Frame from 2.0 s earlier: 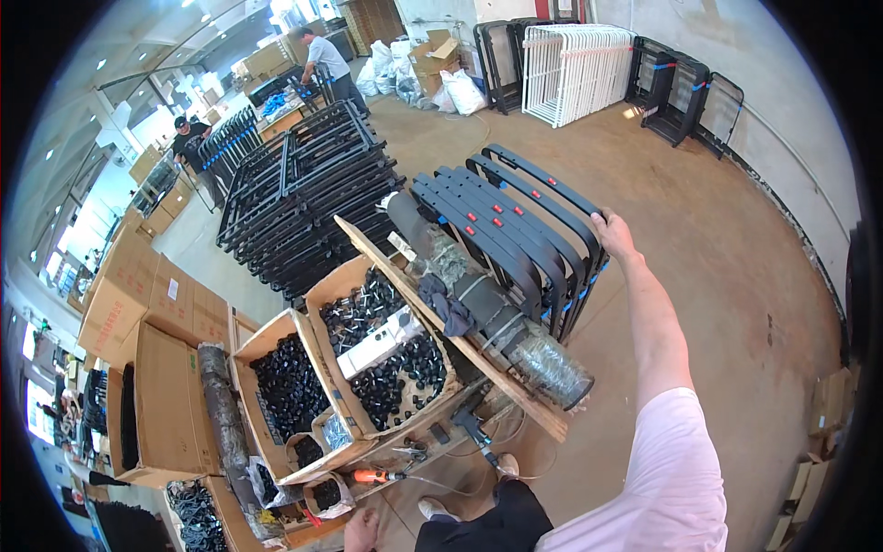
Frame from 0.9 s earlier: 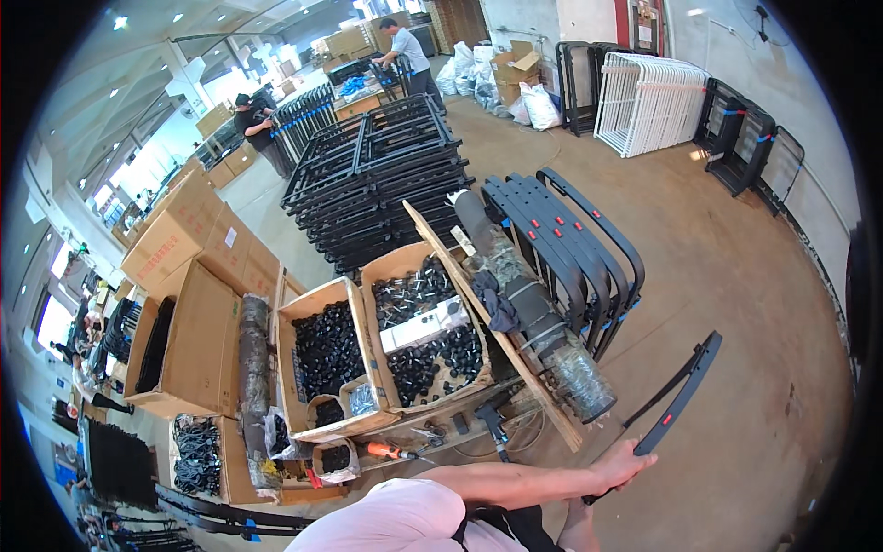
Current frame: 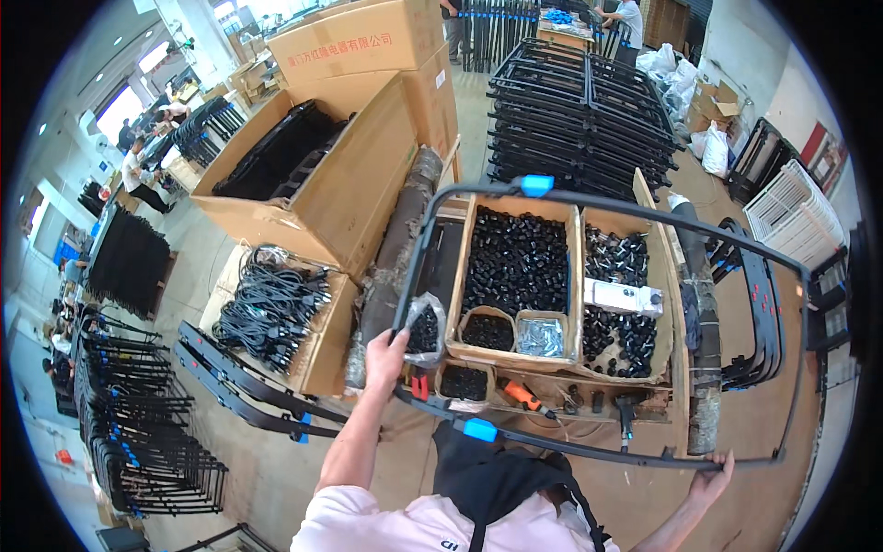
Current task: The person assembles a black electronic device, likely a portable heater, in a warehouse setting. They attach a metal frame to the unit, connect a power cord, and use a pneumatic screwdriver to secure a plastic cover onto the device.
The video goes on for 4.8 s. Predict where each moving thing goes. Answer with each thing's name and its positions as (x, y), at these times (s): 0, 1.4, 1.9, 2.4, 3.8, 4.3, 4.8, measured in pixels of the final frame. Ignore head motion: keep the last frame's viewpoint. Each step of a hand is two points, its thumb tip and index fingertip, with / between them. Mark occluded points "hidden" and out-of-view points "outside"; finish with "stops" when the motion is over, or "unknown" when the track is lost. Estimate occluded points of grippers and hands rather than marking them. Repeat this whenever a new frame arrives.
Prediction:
black metal frame with blue clips: (600, 204) (579, 251) (603, 252) stops
black pneumatic drill: (625, 414) (630, 415) (724, 457) (739, 434) (733, 439) (751, 355) (732, 249)
left hand: (408, 332)/(411, 342) (389, 302)/(378, 294) (741, 413)/(739, 411) (752, 426)/(748, 430) (750, 431)/(741, 434) (763, 340)/(758, 348) (739, 237)/(737, 246)
right hand: (733, 453)/(726, 461) (622, 427)/(630, 425) (717, 467)/(713, 475) (732, 440)/(730, 444) (720, 450)/(720, 453) (741, 360)/(739, 373) (729, 260)/(728, 271)

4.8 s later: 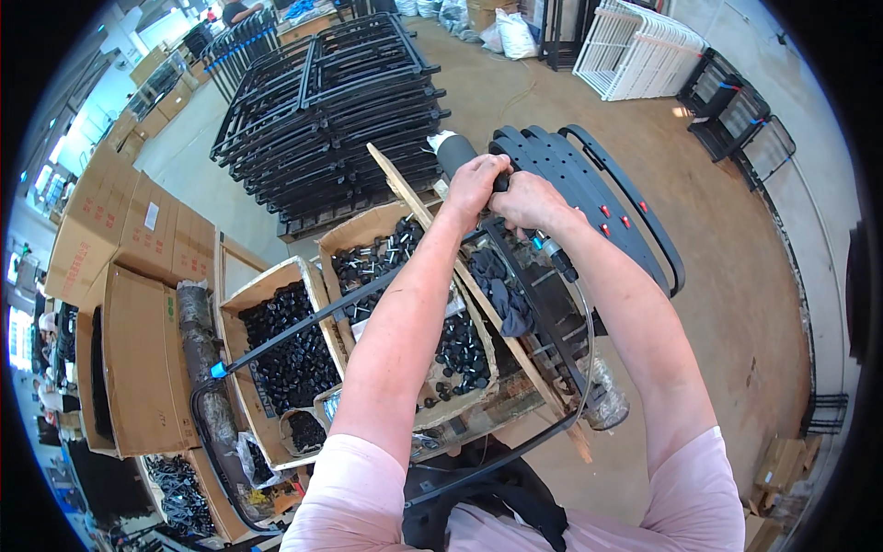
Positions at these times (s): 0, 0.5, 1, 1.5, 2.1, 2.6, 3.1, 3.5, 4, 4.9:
black pneumatic drill: (502, 184) (496, 185) (494, 187) (496, 185) (459, 199) (300, 285) (298, 289) (305, 287) (291, 290) (402, 527)
left hand: (504, 160)/(510, 172) (495, 162)/(502, 174) (492, 163)/(499, 174) (493, 161)/(504, 173) (449, 172)/(458, 183) (287, 259)/(301, 264) (286, 265)/(302, 265) (289, 266)/(307, 268) (279, 266)/(296, 269) (396, 516)/(404, 510)
right hand: (499, 208)/(511, 220) (497, 207)/(511, 219) (491, 213)/(502, 223) (496, 215)/(498, 217) (454, 228)/(469, 231) (299, 308)/(320, 310) (290, 312)/(318, 316) (310, 313)/(318, 312) (297, 316)/(310, 311) (412, 547)/(440, 534)

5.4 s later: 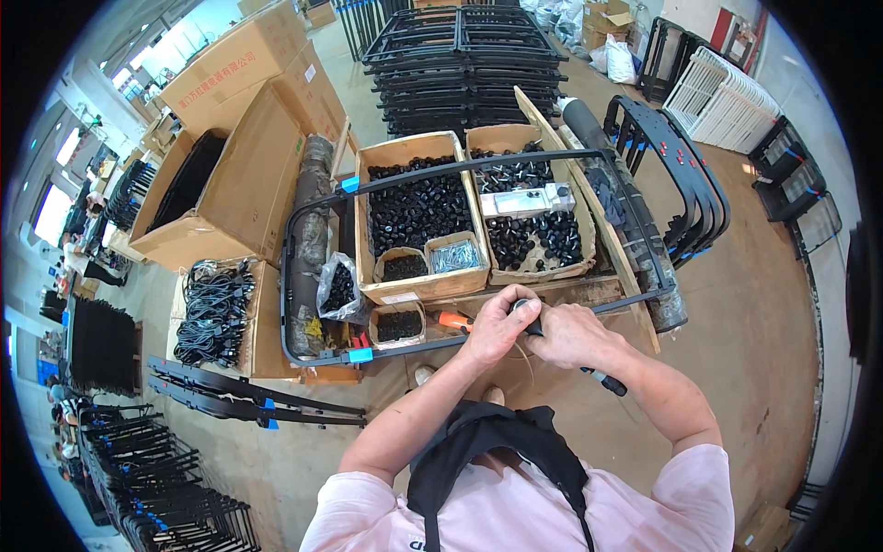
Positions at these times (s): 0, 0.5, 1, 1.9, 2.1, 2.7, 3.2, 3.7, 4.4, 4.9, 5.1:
black pneumatic drill: (533, 322) (529, 324) (534, 311) (371, 262) (364, 249) (366, 248) (366, 247) (367, 242) (366, 240) (365, 245) (365, 249)
left hand: (535, 305)/(537, 304) (534, 308)/(537, 309) (538, 293)/(539, 294) (368, 245)/(368, 261) (358, 233)/(362, 250) (360, 233)/(361, 249) stops
right hand: (526, 342)/(549, 329) (527, 341)/(545, 341) (539, 335)/(552, 325) (382, 281)/(376, 246) (368, 267)/(368, 236) (368, 264)/(370, 233) (365, 264)/(370, 232) (365, 259)/(369, 222) (367, 262)/(367, 237) stops

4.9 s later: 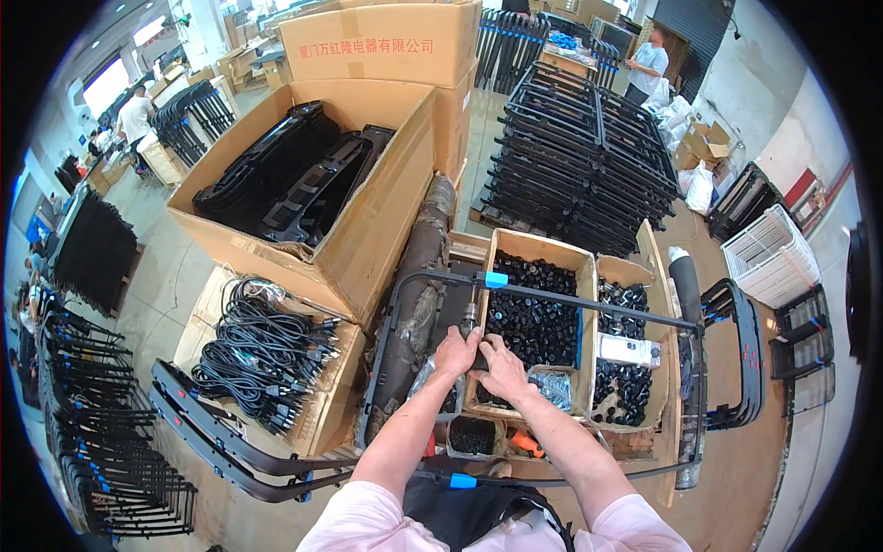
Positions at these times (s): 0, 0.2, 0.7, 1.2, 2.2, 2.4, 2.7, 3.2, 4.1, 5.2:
black pneumatic drill: (476, 348) (476, 353) (492, 355) (494, 351) (497, 342) (495, 341) (495, 345) (495, 349) (486, 480) (436, 521)
left hand: (478, 329)/(456, 336) (479, 332)/(457, 339) (493, 339)/(471, 340) (495, 336)/(472, 336) (498, 327)/(474, 324) (499, 327)/(474, 323) (499, 331)/(474, 325) (498, 336)/(474, 331) (491, 458)/(480, 458) (438, 504)/(428, 507)
right hand: (475, 373)/(482, 347) (478, 377)/(486, 348) (495, 377)/(505, 344) (498, 375)/(508, 342) (498, 365)/(509, 330) (497, 367)/(502, 338) (496, 370)/(501, 342) (494, 376)/(500, 349) (494, 504)/(500, 478) (441, 545)/(452, 515)

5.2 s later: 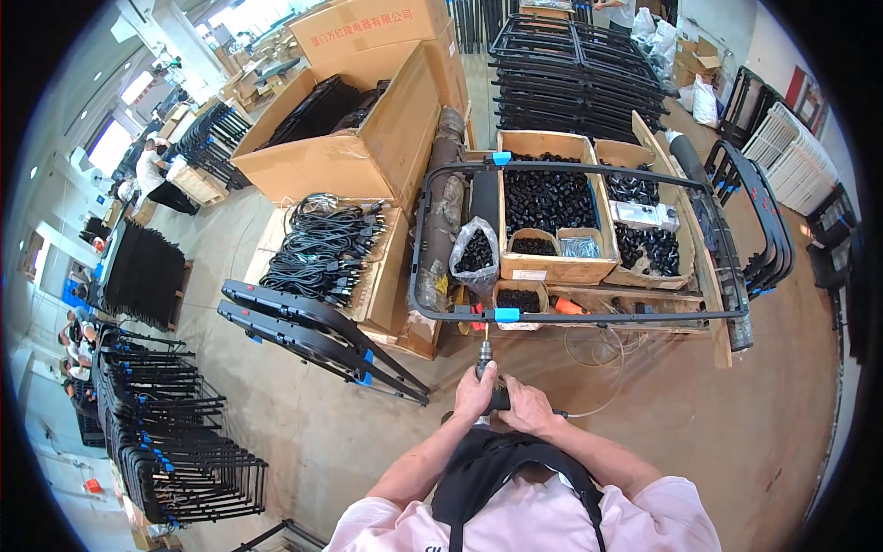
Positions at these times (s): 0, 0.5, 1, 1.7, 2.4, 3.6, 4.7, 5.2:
black pneumatic drill: (494, 386) (496, 383) (495, 383) (493, 393) (511, 391) (508, 381) (566, 394) (666, 320)
left hand: (492, 364)/(485, 378) (494, 358)/(485, 370) (495, 357)/(486, 368) (494, 368)/(487, 379) (509, 365)/(501, 379) (504, 356)/(492, 365) (539, 393)/(533, 394) (626, 297)/(625, 296)
right hand: (502, 413)/(508, 376) (503, 408)/(511, 365) (502, 406)/(504, 382) (503, 417)/(505, 392) (515, 415)/(525, 381) (512, 405)/(516, 382) (567, 415)/(578, 392) (655, 347)/(668, 329)

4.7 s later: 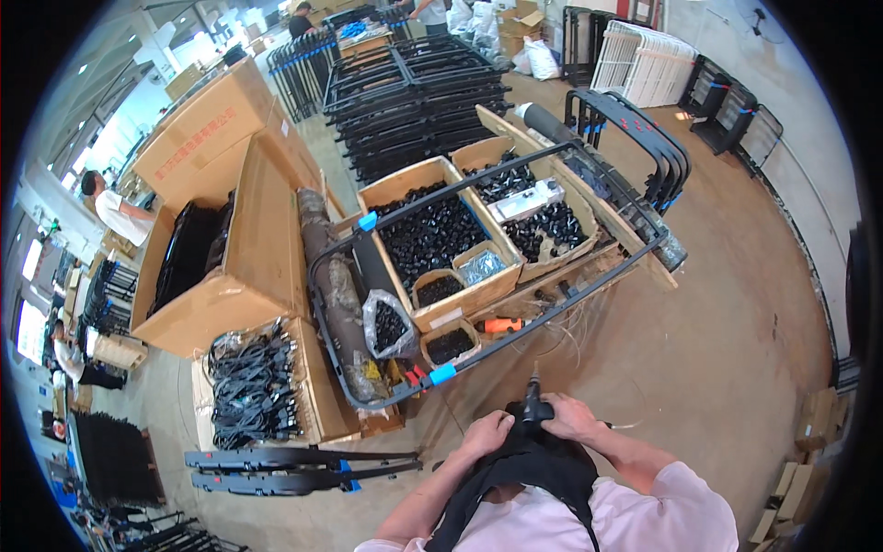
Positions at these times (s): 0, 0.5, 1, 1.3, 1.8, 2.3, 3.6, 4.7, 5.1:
black pneumatic drill: (535, 408) (591, 287) (589, 277) (598, 275) stops
black threaded knob: hidden hidden hidden (532, 252) (541, 189) (555, 143) stops
black threaded knob: hidden hidden hidden hidden hidden (594, 235) (661, 236) (663, 244) (662, 249)
left hand: (511, 418)/(507, 419) (544, 293)/(542, 291) (532, 264)/(522, 260) (533, 251)/(527, 251) (543, 183)/(541, 187) (558, 142)/(554, 140) (561, 146)/(562, 141) stops
right hand: (548, 422)/(546, 396) (595, 312)/(598, 290) (597, 300)/(596, 284) (623, 292)/(626, 299) (537, 268)/(535, 271) (596, 236)/(591, 236) (661, 242)/(663, 232) (660, 244)/(666, 244) (659, 252)/(669, 247)

